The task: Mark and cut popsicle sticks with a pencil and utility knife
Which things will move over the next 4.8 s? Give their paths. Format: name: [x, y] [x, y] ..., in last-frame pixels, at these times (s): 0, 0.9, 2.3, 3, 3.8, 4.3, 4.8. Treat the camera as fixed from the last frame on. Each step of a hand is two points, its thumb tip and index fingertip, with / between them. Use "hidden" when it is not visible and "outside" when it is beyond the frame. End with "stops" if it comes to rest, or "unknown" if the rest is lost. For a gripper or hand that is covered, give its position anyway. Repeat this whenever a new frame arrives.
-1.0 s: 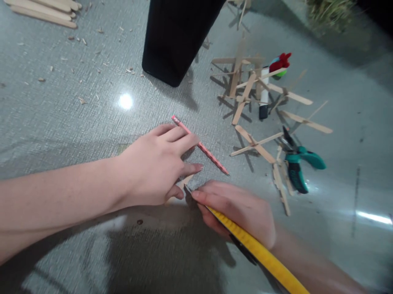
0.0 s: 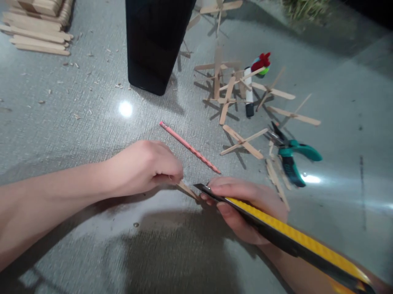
yellow and black utility knife: [281, 234] [252, 234] [245, 241] [234, 260] [239, 263] [307, 238] [300, 240]
wooden popsicle stick: [185, 189] [183, 188] [182, 190] [184, 190] [184, 187] [191, 169] [179, 172]
left hand: [175, 174]/[172, 188] [177, 174]/[176, 183] [168, 182]/[165, 191] [176, 181]/[171, 188] [169, 177]/[167, 189] [170, 182]/[187, 173] [173, 187]/[168, 179]
right hand: [218, 201]/[211, 196] [199, 200]/[192, 196] [202, 204]/[186, 201] [192, 209]/[191, 215] [200, 217]/[204, 235] [244, 206]/[237, 199] [220, 199]/[214, 196]

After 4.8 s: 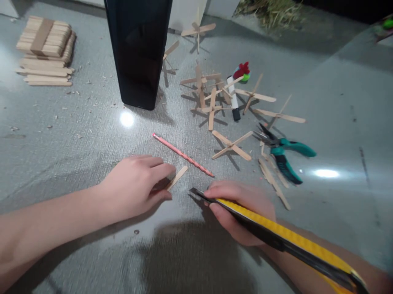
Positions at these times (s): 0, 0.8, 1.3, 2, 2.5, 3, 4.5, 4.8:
yellow and black utility knife: [279, 237] [243, 240] [229, 240] [218, 243] [223, 241] [219, 243] [216, 244] [211, 246]
wooden popsicle stick: [174, 180] [171, 200] [172, 203] stops
left hand: [170, 194]/[165, 187] [171, 216]/[194, 187] [170, 211]/[195, 188] [172, 206]/[195, 186] [173, 207]/[196, 187] [175, 209]/[196, 187] stops
right hand: [211, 203]/[204, 200] [191, 212]/[182, 208] [190, 210]/[177, 211] [187, 213]/[173, 212] [189, 211]/[175, 213] [189, 212]/[171, 212] [185, 213]/[169, 214] [184, 215]/[169, 214]

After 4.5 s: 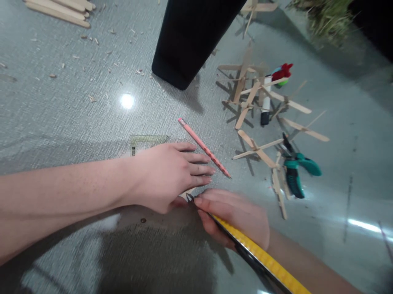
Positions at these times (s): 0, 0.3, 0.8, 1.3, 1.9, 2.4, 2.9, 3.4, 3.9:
yellow and black utility knife: [249, 248] [243, 251] [246, 251] [244, 251] [247, 250] [242, 252] [242, 252] [242, 253] [248, 252]
right hand: [203, 208]/[190, 208] [202, 211]/[191, 208] [204, 212]/[193, 212] [203, 210]/[191, 207] [201, 209]/[192, 213] [202, 215]/[189, 219] [201, 211]/[189, 208] [201, 215]/[189, 212] [202, 214]/[192, 217]

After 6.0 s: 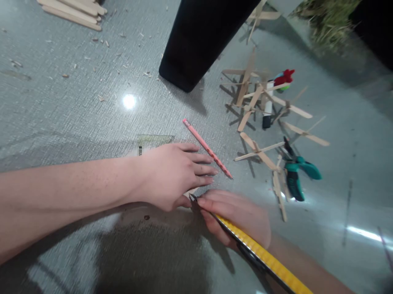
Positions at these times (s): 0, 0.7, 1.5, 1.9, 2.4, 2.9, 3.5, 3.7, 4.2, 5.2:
yellow and black utility knife: [249, 247] [243, 249] [261, 245] [248, 249] [259, 246] [253, 248] [257, 245] [254, 245] stops
right hand: [206, 209]/[195, 206] [204, 215]/[192, 215] [210, 205]/[199, 203] [208, 213]/[200, 221] [211, 208]/[199, 206] [209, 205]/[198, 206] [208, 204]/[199, 204] [208, 205]/[199, 203] [206, 210]/[199, 218] [210, 207]/[199, 205]

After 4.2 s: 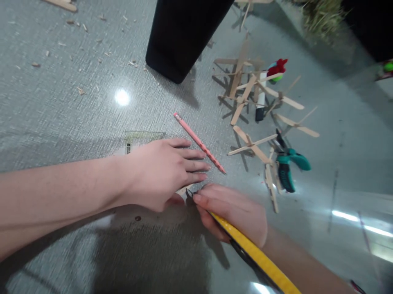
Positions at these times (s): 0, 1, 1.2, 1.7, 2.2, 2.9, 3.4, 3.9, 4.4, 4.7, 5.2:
yellow and black utility knife: [244, 245] [245, 245] [245, 244] [286, 245] [291, 241] [253, 242] [246, 241] [235, 244] [238, 245] [239, 243] [228, 247]
wooden popsicle stick: [182, 190] [182, 190] [182, 190] [187, 185] [192, 180] [179, 189] stops
left hand: [182, 200]/[206, 179] [181, 200]/[205, 179] [182, 201]/[206, 179] [195, 206]/[192, 178] [184, 188]/[176, 189] [178, 199]/[204, 180] [178, 198]/[204, 180] [177, 198]/[206, 182] stops
right hand: [198, 208]/[191, 216] [202, 205]/[189, 204] [202, 207]/[189, 207] [226, 208]/[217, 206] [228, 203]/[225, 199] [202, 202]/[196, 201] [202, 204]/[193, 203] [199, 207]/[188, 209] [196, 205]/[189, 216] [201, 203]/[189, 202] [199, 211]/[187, 213]

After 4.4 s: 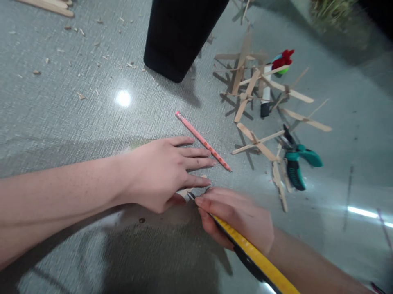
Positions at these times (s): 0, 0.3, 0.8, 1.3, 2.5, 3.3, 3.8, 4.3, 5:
yellow and black utility knife: [244, 248] [245, 247] [235, 250] [248, 249] [244, 250] [239, 253] [253, 255] [311, 250] [318, 252]
wooden popsicle stick: [184, 193] [184, 192] [183, 192] [185, 193] [184, 192] [184, 192] [185, 192] [187, 188] [196, 194]
left hand: [183, 198]/[210, 185] [181, 197]/[210, 185] [182, 198]/[209, 185] [182, 199]/[210, 184] [182, 201]/[209, 184] [183, 200]/[209, 184] [182, 202]/[209, 184] [191, 184]/[196, 186] [194, 179]/[183, 181]
right hand: [201, 206]/[193, 219] [205, 205]/[193, 205] [203, 213]/[191, 215] [206, 207]/[195, 215] [203, 207]/[193, 211] [200, 211]/[189, 208] [209, 211]/[198, 208] [234, 211]/[229, 204] [231, 208]/[238, 205]

